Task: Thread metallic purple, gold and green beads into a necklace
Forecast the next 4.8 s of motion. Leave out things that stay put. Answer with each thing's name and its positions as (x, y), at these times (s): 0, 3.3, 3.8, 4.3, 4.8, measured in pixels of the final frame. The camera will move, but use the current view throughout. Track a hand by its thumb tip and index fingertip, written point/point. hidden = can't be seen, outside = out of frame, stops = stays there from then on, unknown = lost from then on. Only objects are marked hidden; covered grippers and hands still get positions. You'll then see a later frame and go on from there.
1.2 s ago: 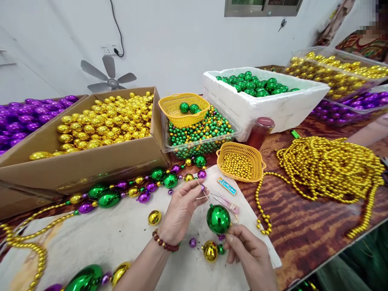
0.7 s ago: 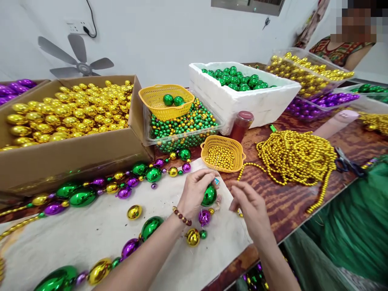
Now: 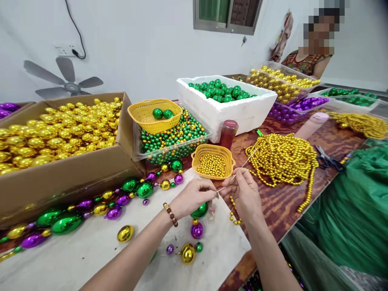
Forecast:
purple, gold and green bead necklace in progress: (188, 253) outside outside outside outside
long beading needle: (247, 160) hidden hidden hidden (196, 228)
large green bead: (199, 209) (176, 234) stops
oval gold bead: (125, 234) (125, 234) (125, 234) (117, 230) (123, 226)
left hand: (217, 197)/(220, 203) (160, 240)/(164, 244) (156, 244)/(160, 246) (129, 237)/(135, 235) (129, 224)/(121, 229)

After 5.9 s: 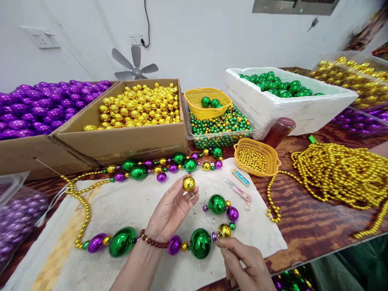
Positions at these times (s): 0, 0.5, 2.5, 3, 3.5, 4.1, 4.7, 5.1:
long beading needle: (206, 216) (206, 215) hidden (208, 201) (209, 206) (210, 199) (209, 202) (207, 205)
oval gold bead: (189, 184) (191, 185) hidden (220, 221) (218, 223) (221, 218) (220, 222) (217, 221)
small green bead: hidden hidden (199, 171) (195, 179) (194, 179) (213, 208) (212, 209) (209, 209)
oval purple bead: (161, 177) (161, 177) (161, 177) (161, 177) (161, 177) (161, 177) (163, 181) (183, 181)
left hand: (184, 182)/(189, 177) (186, 183)/(190, 180) (197, 169)/(203, 166) (193, 178)/(197, 173) (193, 179)/(196, 173) (189, 185)/(188, 176) (167, 176)/(162, 179) (182, 183)/(183, 173)

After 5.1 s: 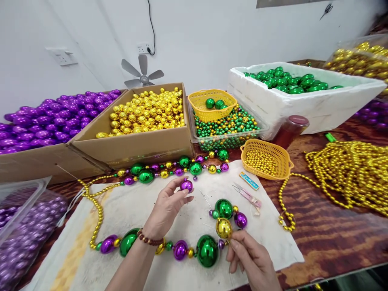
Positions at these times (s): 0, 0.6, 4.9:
long beading needle: (212, 210) (209, 210) (212, 197)
oval gold bead: (224, 228) (222, 232) (220, 215)
small green bead: (215, 214) (212, 216) (214, 201)
oval purple bead: (187, 186) (192, 184) (208, 189)
left hand: (187, 188)/(187, 177) (188, 181)/(192, 179) (202, 176)/(206, 173)
right hand: (234, 239)/(228, 249) (232, 244)/(228, 253) (227, 224)/(223, 234)

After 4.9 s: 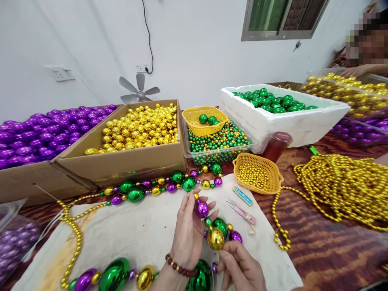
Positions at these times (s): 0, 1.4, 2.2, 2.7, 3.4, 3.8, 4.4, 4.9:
purple, gold and green bead necklace in progress: (159, 279) (159, 279) (159, 279) outside outside outside outside outside
long beading needle: (206, 218) (208, 187) (219, 167) (227, 130) (277, 51) hidden hidden hidden
oval gold bead: (215, 238) (192, 230) (186, 229) (179, 235) (189, 234) stops
small green bead: (208, 222) (199, 219) hidden hidden (180, 235) stops
oval purple bead: (202, 209) (204, 210) (192, 216) (183, 225) (169, 234) (169, 240) stops
small gold bead: (196, 196) hidden hidden hidden hidden (158, 234) (162, 247) (160, 246)
left hand: (195, 195)/(200, 191) (212, 193)/(213, 200) (202, 201)/(205, 205) (190, 210)/(195, 210) (166, 224)/(169, 225) (160, 229)/(162, 231) (160, 240)/(162, 241) (159, 236)/(161, 238)
right hand: (222, 249)/(219, 260) (210, 190)/(211, 192) (210, 175)/(211, 181) (221, 144)/(219, 150) (251, 113)/(248, 118) (285, 98)/(276, 104) unknown

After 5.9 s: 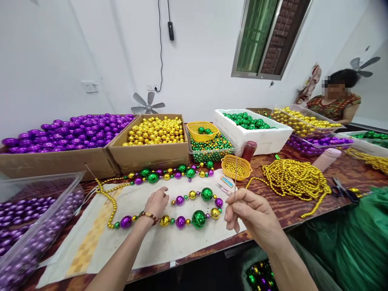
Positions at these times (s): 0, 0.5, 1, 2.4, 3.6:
purple, gold and green bead necklace in progress: (180, 221) (180, 221) (180, 221) (190, 213) (181, 216)
long beading needle: (235, 179) (230, 177) (250, 168) (274, 96) (215, 101)
right hand: (234, 202)/(230, 203) (236, 206)/(233, 207) (251, 184)/(248, 184) (273, 106)/(271, 105) (221, 122)/(218, 120)

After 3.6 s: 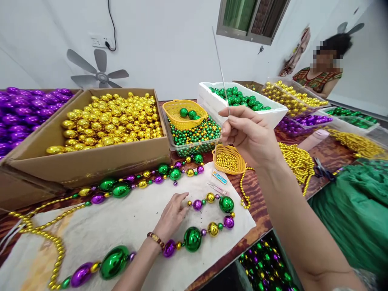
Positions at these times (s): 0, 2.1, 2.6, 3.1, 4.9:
long beading needle: (221, 69) hidden hidden (205, 174) hidden
large green bead: hidden hidden (195, 102) (187, 160) (162, 172)
left hand: (188, 207)/(192, 197) (195, 115)/(192, 114) (199, 106)/(195, 95) (189, 161)/(186, 149) (156, 170)/(163, 168)
right hand: (231, 118)/(224, 114) (229, 149)/(226, 149) (233, 159)/(229, 153) (208, 187)/(202, 192) unknown

